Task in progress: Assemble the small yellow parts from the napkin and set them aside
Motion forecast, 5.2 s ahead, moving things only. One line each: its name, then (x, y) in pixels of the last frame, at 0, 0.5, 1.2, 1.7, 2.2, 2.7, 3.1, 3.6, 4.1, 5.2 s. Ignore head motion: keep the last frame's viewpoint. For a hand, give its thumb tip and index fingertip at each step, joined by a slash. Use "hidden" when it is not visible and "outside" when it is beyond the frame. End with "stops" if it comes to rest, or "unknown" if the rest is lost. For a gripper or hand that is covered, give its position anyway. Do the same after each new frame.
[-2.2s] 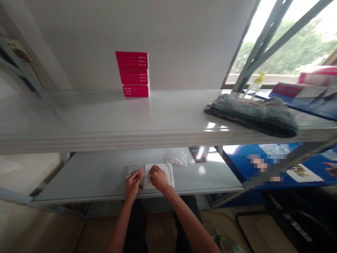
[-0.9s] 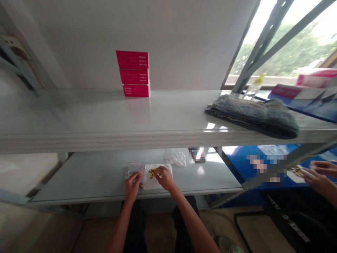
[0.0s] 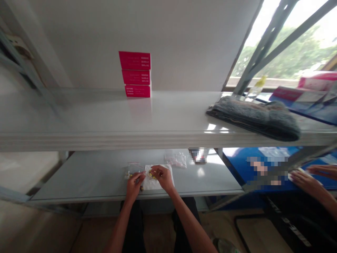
small clear zip bag: (142, 183) (141, 183) (141, 183) (141, 183) (142, 184) (143, 184) (148, 187) (153, 190) stops
left hand: (145, 176)/(146, 172) (144, 175)/(144, 172) (145, 175)/(145, 173) (143, 174)/(144, 173) (144, 175)/(144, 173) (144, 175)/(144, 173) (148, 180)/(147, 179) (151, 180)/(151, 182) stops
right hand: (152, 172)/(151, 170) (156, 172)/(152, 170) (149, 174)/(148, 176) (156, 179)/(154, 179) (155, 172)/(153, 174) (150, 175)/(148, 175) (152, 179)/(151, 178) (154, 180)/(154, 182) (154, 181)/(154, 184) (154, 182)/(154, 185)

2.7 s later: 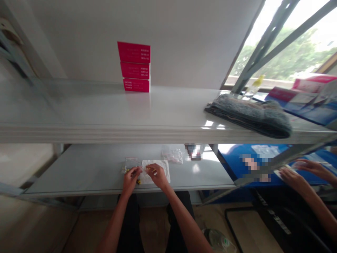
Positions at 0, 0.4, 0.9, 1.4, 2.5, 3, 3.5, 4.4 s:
small clear zip bag: (140, 178) (145, 181) (150, 184) (150, 185) (149, 184) (150, 184) (149, 186) (144, 179)
left hand: (141, 170)/(141, 168) (145, 175)/(144, 174) (148, 174)/(148, 176) (149, 176)/(149, 177) (148, 176)/(147, 178) (148, 176)/(148, 178) (150, 178)/(148, 180) (140, 169)/(141, 170)
right hand: (147, 170)/(145, 169) (149, 173)/(148, 173) (151, 175)/(151, 176) (151, 175)/(151, 179) (151, 176)/(151, 179) (152, 176)/(152, 180) (149, 178)/(151, 183) (153, 174)/(151, 178)

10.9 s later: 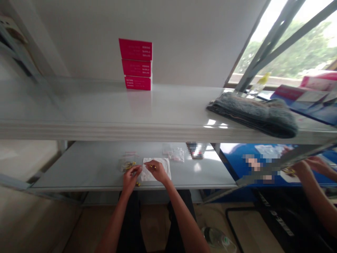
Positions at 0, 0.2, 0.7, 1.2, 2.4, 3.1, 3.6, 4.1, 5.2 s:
small clear zip bag: (138, 179) (138, 179) (139, 178) (139, 179) (152, 181) stops
left hand: (141, 169)/(141, 166) (141, 169)/(140, 166) (141, 169)/(141, 166) (141, 168)/(140, 166) (151, 171)/(151, 172) (153, 172)/(153, 173) (150, 170)/(150, 173) (151, 172)/(151, 174) (152, 172)/(152, 175)
right hand: (148, 166)/(145, 166) (151, 166)/(148, 166) (150, 166)/(148, 167) (147, 168)/(144, 167) (154, 172)/(154, 173) (155, 171)/(154, 174) (155, 171)/(154, 173) (155, 173)/(156, 177) (155, 171)/(155, 177)

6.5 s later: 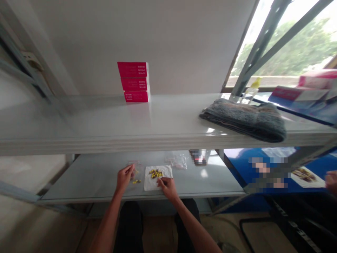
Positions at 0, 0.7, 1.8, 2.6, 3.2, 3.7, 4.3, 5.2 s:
small clear zip bag: hidden (171, 160) (147, 182) stops
left hand: (134, 167)/(136, 167) (125, 195)/(129, 191) (148, 176)/(146, 175) (148, 177)/(148, 174) (146, 176)/(146, 172) (147, 177)/(146, 174) (146, 176)/(145, 176) (148, 177)/(148, 177)
right hand: (158, 179)/(157, 187) (168, 162)/(165, 161) (159, 176)/(157, 175) (153, 177)/(149, 177) (153, 175)/(152, 176) (150, 179)/(148, 182) (163, 175)/(158, 174) (152, 176)/(149, 175)

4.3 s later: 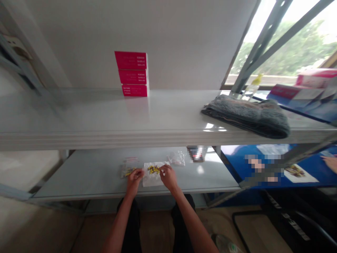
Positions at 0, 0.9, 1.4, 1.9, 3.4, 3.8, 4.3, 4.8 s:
right hand: (161, 171)/(157, 170) (151, 172)/(148, 171) (149, 173)/(146, 170) (162, 170)/(160, 169) (162, 170)/(161, 172) (161, 171)/(160, 171) (160, 172)/(158, 172) (151, 170)/(148, 171)

